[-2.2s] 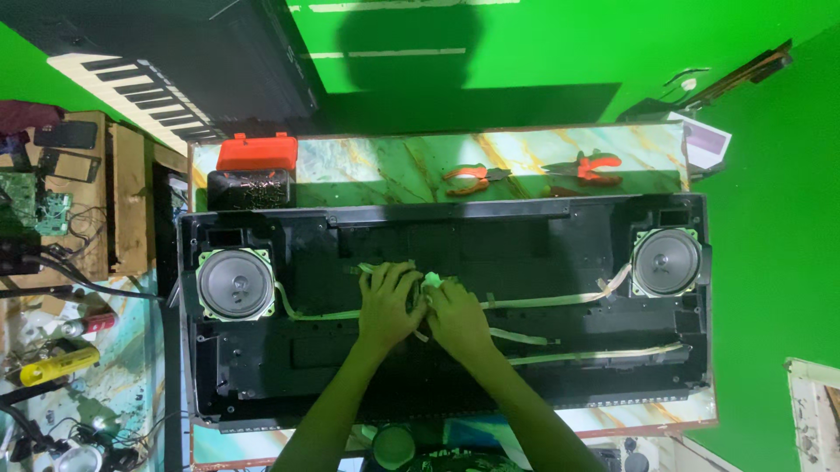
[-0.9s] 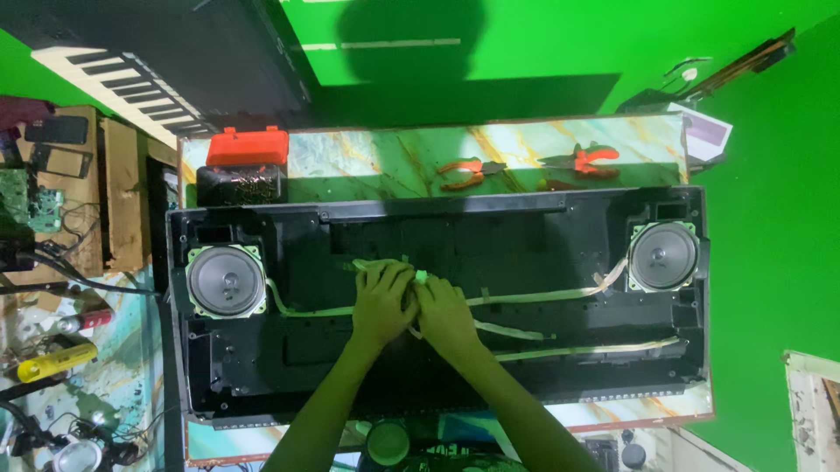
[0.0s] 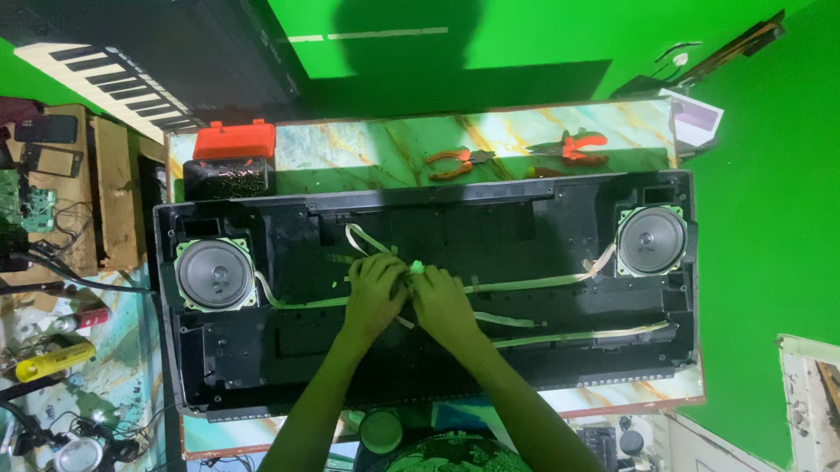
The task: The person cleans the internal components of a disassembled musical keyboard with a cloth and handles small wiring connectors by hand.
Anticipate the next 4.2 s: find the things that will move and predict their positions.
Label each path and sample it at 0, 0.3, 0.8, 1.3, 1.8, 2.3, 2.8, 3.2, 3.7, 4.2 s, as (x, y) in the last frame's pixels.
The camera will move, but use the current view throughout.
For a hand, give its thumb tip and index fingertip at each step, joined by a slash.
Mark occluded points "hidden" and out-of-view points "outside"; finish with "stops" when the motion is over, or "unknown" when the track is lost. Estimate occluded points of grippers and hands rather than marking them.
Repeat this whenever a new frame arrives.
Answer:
small white cloth: (417, 267) (453, 252) (437, 257) (432, 240) (461, 244) (458, 246) hidden hidden hidden (450, 252)
left hand: (405, 287)/(405, 269) (405, 282)/(405, 266) (406, 277)/(409, 256) (425, 255)/(424, 239) (433, 248)/(432, 230) (436, 246)/(436, 227) stops
right hand: (416, 296)/(417, 283) (453, 277)/(451, 258) (439, 283)/(438, 266) (429, 269)/(429, 255) (459, 249)/(469, 243) (456, 252)/(465, 246) (467, 252)/(471, 245) (450, 251)/(453, 246) (451, 255)/(456, 248) (456, 260)/(447, 247)

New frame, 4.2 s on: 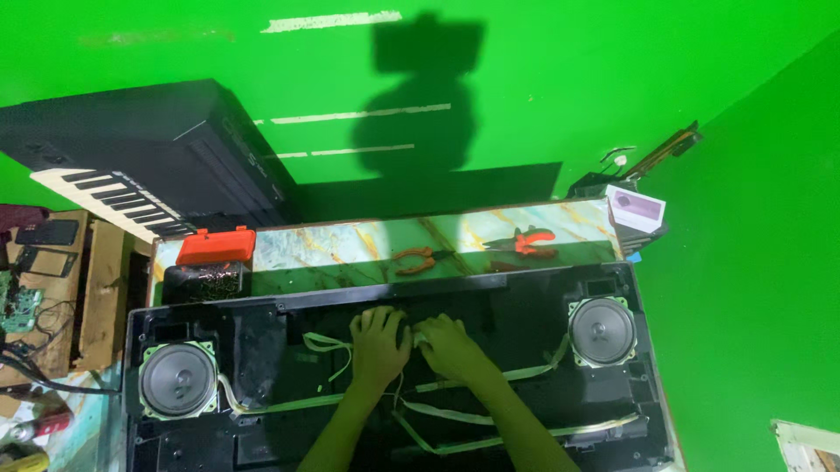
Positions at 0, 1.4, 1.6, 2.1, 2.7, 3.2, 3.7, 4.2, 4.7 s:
small white cloth: (419, 338) (433, 334) (436, 335) (425, 337) (418, 323) (412, 311) (417, 318) (422, 320) (423, 322)
right hand: (424, 346)/(416, 333) (432, 341)/(433, 330) (435, 342)/(441, 332) (427, 347)/(427, 335) (413, 340)/(416, 337) (410, 314)/(412, 305) (419, 340)/(417, 302) (424, 324)/(424, 319) (420, 326)/(417, 323)

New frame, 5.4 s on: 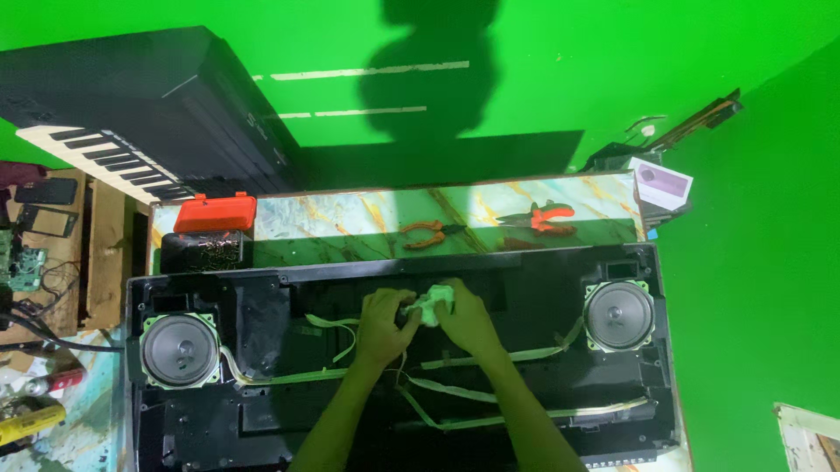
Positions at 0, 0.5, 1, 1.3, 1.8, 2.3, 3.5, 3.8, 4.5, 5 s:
small white cloth: (433, 303) (421, 316) (439, 316) (426, 317) (446, 313) hidden (426, 316) (469, 309) (423, 322) (439, 293)
right hand: (438, 304)/(442, 285) (428, 324)/(434, 311) (446, 324)/(444, 308) (435, 331)/(434, 322) (453, 321)/(457, 319) (425, 329)/(424, 323) (436, 323)/(433, 315) (476, 314)/(477, 312) (437, 329)/(431, 319) (447, 296)/(447, 287)

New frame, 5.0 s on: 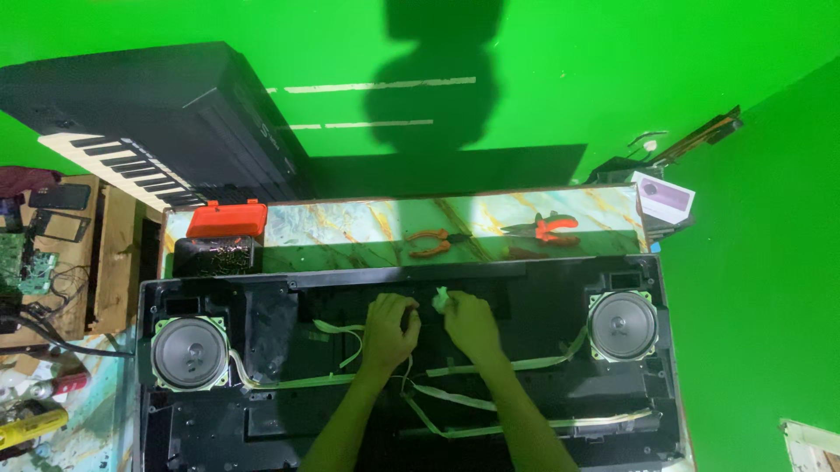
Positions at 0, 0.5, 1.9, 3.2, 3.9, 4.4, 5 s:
small white cloth: (441, 299) (418, 302) (437, 304) hidden hidden hidden hidden
left hand: (415, 314)/(413, 305) (413, 314)/(411, 302) (417, 316)/(414, 304) (425, 311)/(424, 294) (423, 309)/(422, 296) (426, 305)/(424, 292) (425, 304)/(425, 290)
right hand: (449, 302)/(449, 293) (423, 315)/(422, 300) (451, 308)/(448, 297) (438, 310)/(430, 303) stops

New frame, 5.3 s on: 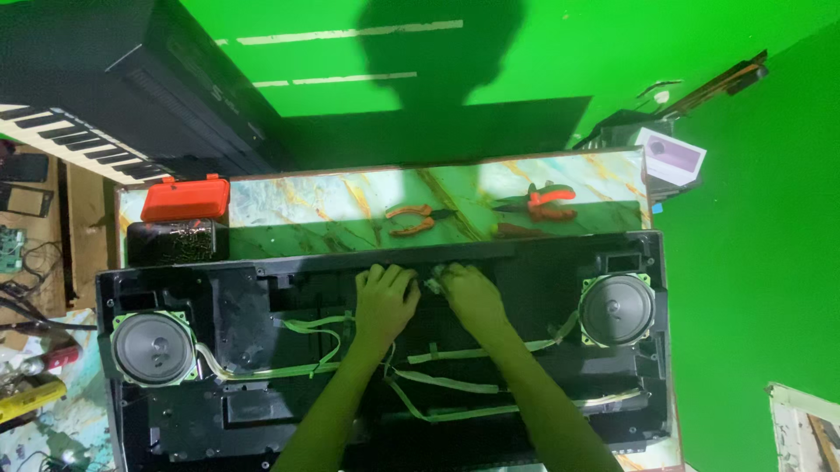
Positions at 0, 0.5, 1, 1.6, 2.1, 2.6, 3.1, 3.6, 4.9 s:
right hand: (448, 288)/(443, 280) (432, 291)/(423, 283) (432, 291)/(425, 283) (441, 292)/(439, 283) (451, 285)/(446, 277) (429, 290)/(431, 278) (427, 290)/(421, 280) (441, 296)/(437, 284) (452, 287)/(444, 278)

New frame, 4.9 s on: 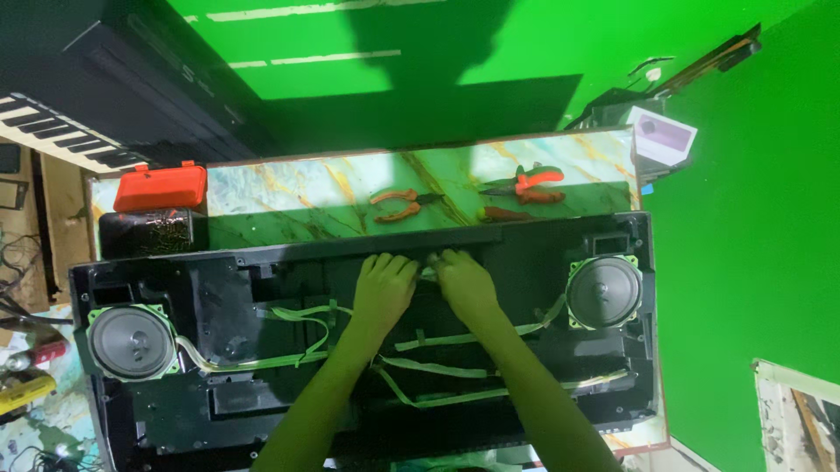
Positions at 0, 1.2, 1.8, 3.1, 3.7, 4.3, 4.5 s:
small white cloth: (429, 271) (442, 262) (441, 261) (450, 275) (448, 283) (439, 285) (447, 280)
right hand: (443, 275)/(435, 265) (458, 269)/(457, 261) (460, 272)/(455, 265) (462, 269)/(464, 269) (467, 285)/(466, 278) (453, 287)/(456, 277) (463, 280)/(466, 275)

